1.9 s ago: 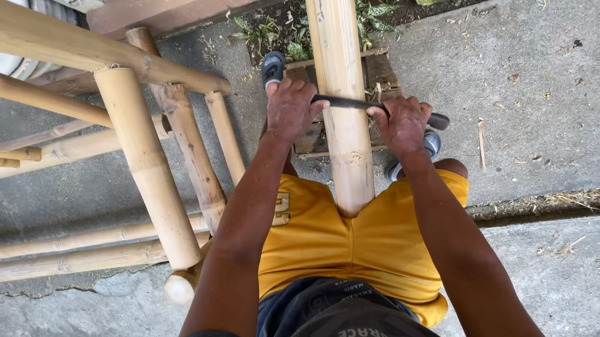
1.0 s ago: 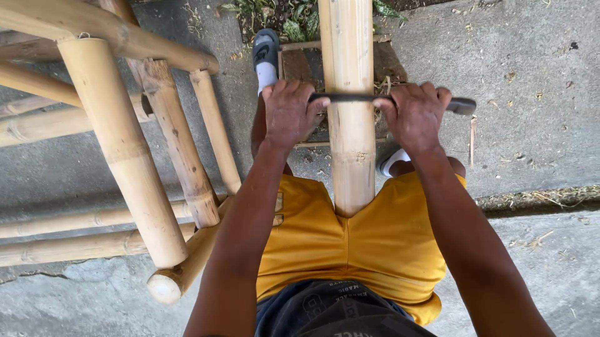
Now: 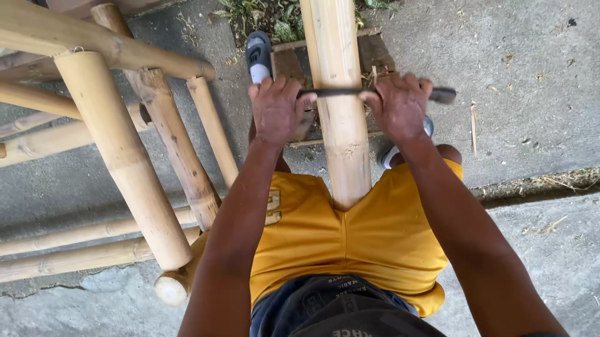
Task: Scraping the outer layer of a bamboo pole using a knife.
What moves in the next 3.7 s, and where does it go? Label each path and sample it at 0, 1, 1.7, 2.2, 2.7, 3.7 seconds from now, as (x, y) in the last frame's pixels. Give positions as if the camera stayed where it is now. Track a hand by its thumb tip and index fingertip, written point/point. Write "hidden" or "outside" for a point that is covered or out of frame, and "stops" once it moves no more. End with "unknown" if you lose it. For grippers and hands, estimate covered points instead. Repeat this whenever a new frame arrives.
dark metal scraping knife: (354, 92) (368, 90) (359, 99) hidden hidden (354, 62)
left hand: (315, 94)/(296, 94) (324, 98)/(305, 92) (318, 106)/(298, 107) unknown

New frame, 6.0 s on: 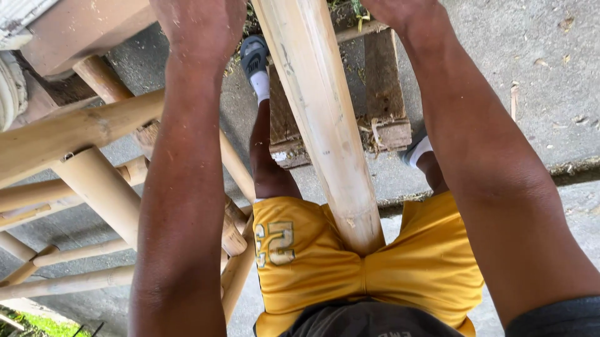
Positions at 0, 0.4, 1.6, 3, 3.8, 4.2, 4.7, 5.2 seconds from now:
dark metal scraping knife: hidden (321, 13) (386, 236) (320, 62) (371, 195) (337, 98) (329, 98) (347, 181)
left hand: outside/(223, 1) (278, 26)/(241, 12) (343, 253)/(324, 251) (286, 73)/(260, 61) (330, 212)/(315, 205) (300, 124)/(282, 119) (298, 114)/(272, 110) (313, 196)/(297, 194)

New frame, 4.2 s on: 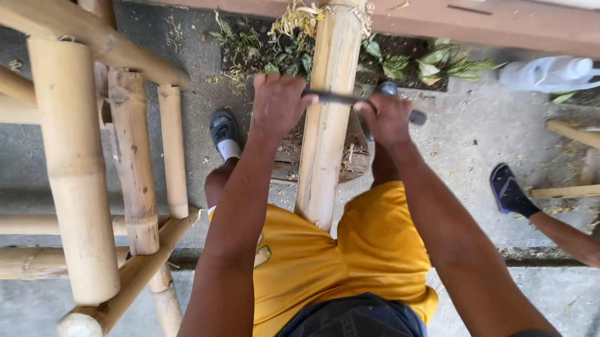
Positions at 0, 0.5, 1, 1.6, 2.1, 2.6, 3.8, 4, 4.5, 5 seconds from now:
dark metal scraping knife: (343, 99) (340, 96) (330, 167) (337, 83) (337, 132) (337, 191) (338, 35) (336, 67) (343, 36) (331, 153)
left hand: (318, 102)/(301, 94) (316, 95)/(295, 84) (304, 168)/(289, 163) (314, 84)/(293, 72) (313, 132)/(295, 122) (283, 186)/(282, 182) (288, 40)/(278, 33) (277, 62)/(271, 73) (284, 37)/(277, 32) (280, 134)/(271, 139)
right hand: (357, 107)/(368, 116) (355, 102)/(367, 112) (341, 167)/(354, 169) (353, 91)/(365, 99) (349, 137)/(362, 141) (362, 193)/(370, 178) (390, 28)/(391, 24) (376, 60)/(398, 67) (391, 41)/(405, 44) (376, 141)/(384, 145)

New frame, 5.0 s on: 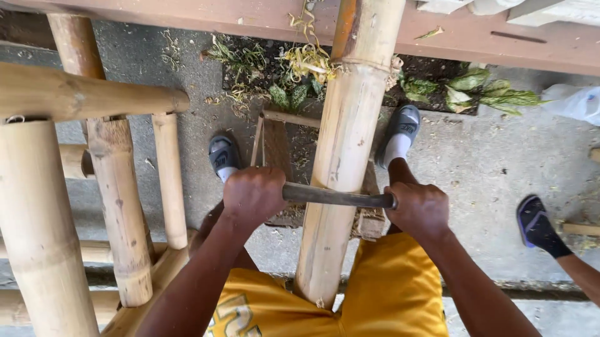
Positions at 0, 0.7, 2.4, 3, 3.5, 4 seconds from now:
dark metal scraping knife: (337, 198) (347, 92) (391, 34) (344, 183) (360, 119) (369, 120)
left hand: (281, 174)/(271, 180) (285, 90)/(273, 88) unknown
right hand: (389, 184)/(397, 188) (397, 90)/(415, 101) (431, 61)/(447, 74) (387, 185)/(399, 187) (410, 123)/(431, 133) (418, 125)/(439, 127)

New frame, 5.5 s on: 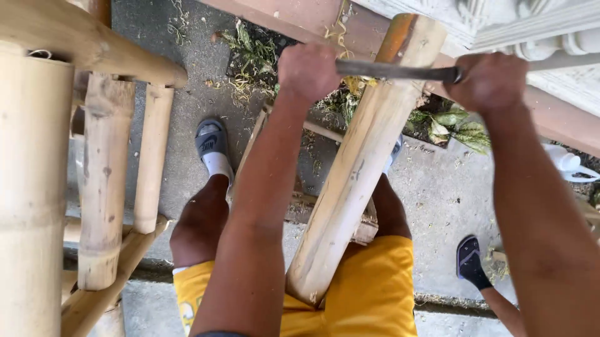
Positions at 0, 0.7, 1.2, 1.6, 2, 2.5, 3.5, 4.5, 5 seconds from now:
dark metal scraping knife: (399, 72) (330, 225) (360, 105) (365, 86) (321, 213) (351, 87) (333, 89) (312, 200) (318, 138)
left hand: (334, 65)/(324, 63) (278, 215)/(272, 215) (297, 107)/(289, 103) (297, 82)/(291, 76) (269, 193)/(261, 198) (288, 77)/(281, 71) (272, 77)/(269, 70) (256, 170)/(251, 173) (262, 112)/(246, 116)
right hand: (449, 72)/(471, 81) (370, 233)/(381, 229) (405, 113)/(424, 117) (412, 101)/(429, 102) (365, 210)/(374, 217) (395, 105)/(409, 119) (370, 114)/(383, 118) (352, 196)/(354, 191) (354, 147)/(362, 153)

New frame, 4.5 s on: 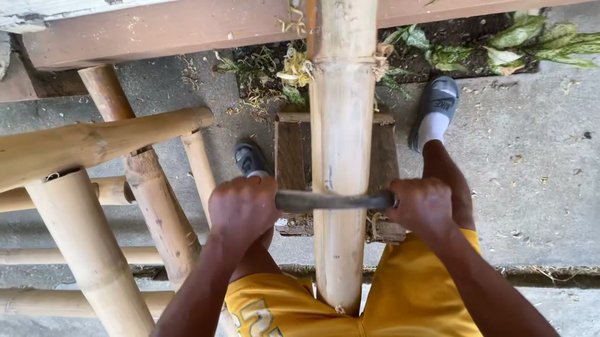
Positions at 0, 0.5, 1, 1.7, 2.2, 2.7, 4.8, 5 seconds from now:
dark metal scraping knife: (333, 201) (335, 135) (362, 28) (354, 15) (362, 152) (377, 26) (396, 101) (376, 131)
left hand: (268, 182)/(262, 187) (266, 125)/(252, 133) (277, 24)/(271, 24) (277, 45)/(265, 42) (304, 155)/(294, 155) (296, 42)/(288, 33) unknown
right hand: (388, 190)/(390, 184) (387, 132)/(399, 138) (427, 43)/(430, 47) (419, 41)/(428, 44) (411, 151)/(422, 144) (442, 41)/(467, 41) (463, 103)/(486, 109) (433, 123)/(469, 123)

